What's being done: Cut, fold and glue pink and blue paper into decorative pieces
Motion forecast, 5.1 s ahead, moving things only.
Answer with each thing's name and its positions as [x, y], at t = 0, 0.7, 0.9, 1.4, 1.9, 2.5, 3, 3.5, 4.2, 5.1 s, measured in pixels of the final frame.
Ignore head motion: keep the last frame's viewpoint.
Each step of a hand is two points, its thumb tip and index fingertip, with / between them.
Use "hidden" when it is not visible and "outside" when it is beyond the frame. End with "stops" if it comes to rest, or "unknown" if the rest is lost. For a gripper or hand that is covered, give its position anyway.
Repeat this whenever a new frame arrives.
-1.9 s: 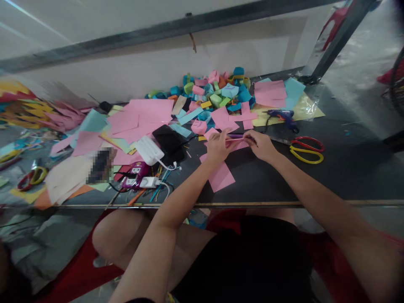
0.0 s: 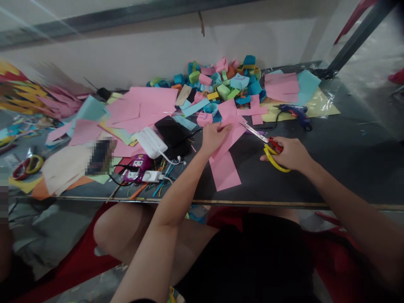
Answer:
red and yellow handled scissors: [269, 146] [270, 146] [269, 146] [270, 145] [271, 145] [273, 146] [286, 145] [331, 147] stops
pink paper sheet: [230, 135] [231, 135] [231, 135] [231, 135] [232, 135] [232, 135] [225, 121] [173, 118] [178, 115] [178, 115]
small pink paper rectangle: [225, 170] [225, 170] [225, 170] [225, 170] [225, 170] [225, 170] [225, 170] [225, 170] [229, 170] [261, 139]
left hand: [232, 123]/[215, 134] [233, 123]/[218, 135] [233, 123]/[218, 135] [233, 124]/[220, 135] [233, 124]/[220, 135] [234, 124]/[223, 135] [218, 115]/[213, 125] [177, 121]/[162, 108] [228, 161]/[216, 141] [248, 137]/[244, 139]
right hand: [258, 156]/[276, 152] [258, 154]/[277, 152] [258, 153]/[276, 152] [259, 151]/[276, 152] [259, 150]/[277, 153] [263, 149]/[275, 154] [275, 147]/[286, 151] [327, 152]/[332, 143] [263, 153]/[261, 150] [259, 139]/[256, 139]

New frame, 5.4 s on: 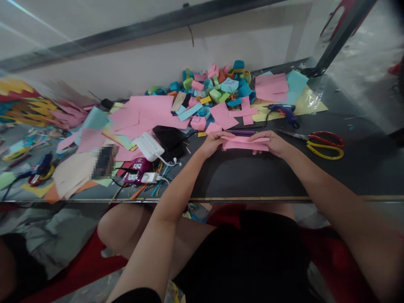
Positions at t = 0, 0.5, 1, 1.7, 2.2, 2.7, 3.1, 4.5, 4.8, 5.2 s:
small pink paper rectangle: [246, 144] [243, 144] [241, 136] [241, 145] [241, 144] [244, 144] [242, 147] [243, 141] stops
left hand: [228, 140]/[232, 137] [234, 143]/[233, 136] [229, 133]/[228, 138] [239, 149]/[235, 150] [231, 144]/[232, 144] [229, 143]/[234, 140] [236, 166]/[237, 149] unknown
right hand: [251, 142]/[247, 143] [248, 145]/[241, 134] [249, 141]/[264, 105] [248, 143]/[246, 145] [248, 138]/[252, 141] [248, 137]/[253, 134] [248, 136]/[253, 133] [246, 145]/[242, 134] [250, 140]/[245, 137] [247, 145]/[246, 147]

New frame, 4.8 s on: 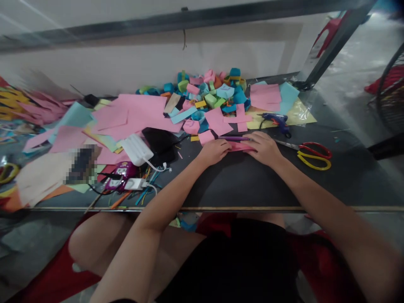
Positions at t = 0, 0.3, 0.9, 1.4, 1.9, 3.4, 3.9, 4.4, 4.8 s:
small pink paper rectangle: [239, 146] [238, 146] [238, 143] [239, 142] [238, 142] [234, 160] [236, 157] stops
left hand: [227, 149]/[231, 149] [230, 152]/[232, 151] [228, 148]/[226, 150] [226, 145]/[225, 147] [226, 145]/[224, 145] [230, 161]/[232, 151] [235, 158]/[235, 158] [231, 160]/[232, 162] [226, 159]/[230, 163]
right hand: [244, 148]/[240, 144] [241, 153]/[240, 155] [245, 146]/[248, 147] [242, 143]/[247, 146] [244, 143]/[249, 144] [238, 176]/[224, 173] [242, 159]/[237, 162] [242, 153]/[243, 155] [240, 153]/[242, 156]

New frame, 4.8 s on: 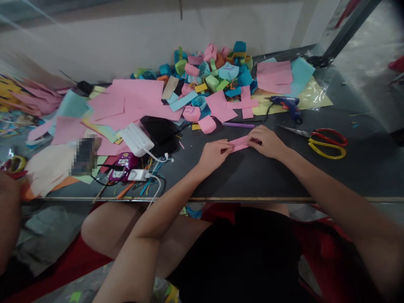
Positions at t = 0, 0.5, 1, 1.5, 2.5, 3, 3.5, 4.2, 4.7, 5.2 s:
small pink paper rectangle: [240, 144] [238, 143] [237, 144] [238, 142] [238, 142] [239, 139] [237, 138] [232, 138] [234, 137] [237, 134]
left hand: [230, 148]/[234, 152] [229, 150]/[231, 148] [234, 163]/[228, 147] [243, 159]/[240, 144] [230, 151]/[228, 148] [229, 137]/[224, 142] [222, 139]/[225, 139] [217, 141]/[218, 136] [230, 151]/[221, 136] [226, 153]/[218, 138]
right hand: [244, 142]/[247, 145] [245, 141]/[248, 143] [245, 138]/[248, 141] [250, 134]/[250, 137] [249, 143]/[243, 144] [249, 134]/[249, 136] [247, 131]/[243, 134] [243, 146]/[238, 132] [243, 146]/[238, 132] [226, 149]/[216, 139]

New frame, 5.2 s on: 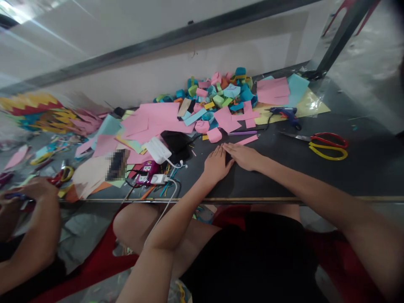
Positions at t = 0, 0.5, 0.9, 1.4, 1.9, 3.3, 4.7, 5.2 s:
small pink paper rectangle: [241, 142] [239, 144] [239, 140] [245, 142] [239, 142] [234, 139] [239, 134] [241, 132]
left hand: [232, 159]/[224, 146] [232, 158]/[226, 146] [232, 145]/[233, 147] [241, 130]/[243, 133] [235, 128]/[238, 132] [227, 125]/[226, 129] [241, 134]/[241, 137] [243, 138]/[243, 140]
right hand: [232, 155]/[222, 147] [251, 148]/[247, 138] [242, 145]/[245, 142] [236, 136]/[238, 142] [230, 147]/[236, 150] [233, 151]/[236, 154] [239, 139]/[238, 139] [239, 135]/[241, 138]

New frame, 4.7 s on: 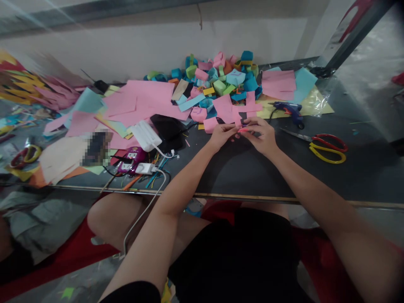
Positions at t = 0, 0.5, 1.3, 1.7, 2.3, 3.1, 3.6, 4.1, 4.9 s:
small pink paper rectangle: [240, 126] [242, 124] [244, 125] [245, 127] [248, 127] [254, 123] [256, 123] [253, 126] [251, 123]
left hand: [242, 127]/[241, 130] [244, 131]/[244, 134] [245, 135]/[245, 136] [246, 137]/[245, 139] [247, 137]/[245, 136] [245, 131]/[247, 130] [250, 133]/[249, 134] [246, 132]/[245, 134] [248, 127]/[248, 126]
right hand: [240, 131]/[238, 132] [240, 127]/[241, 131] [241, 128]/[244, 127] [242, 128]/[245, 130] [246, 125]/[248, 130] [255, 116]/[253, 122] [257, 116]/[253, 123] [256, 117]/[253, 126] [253, 119]/[251, 125]

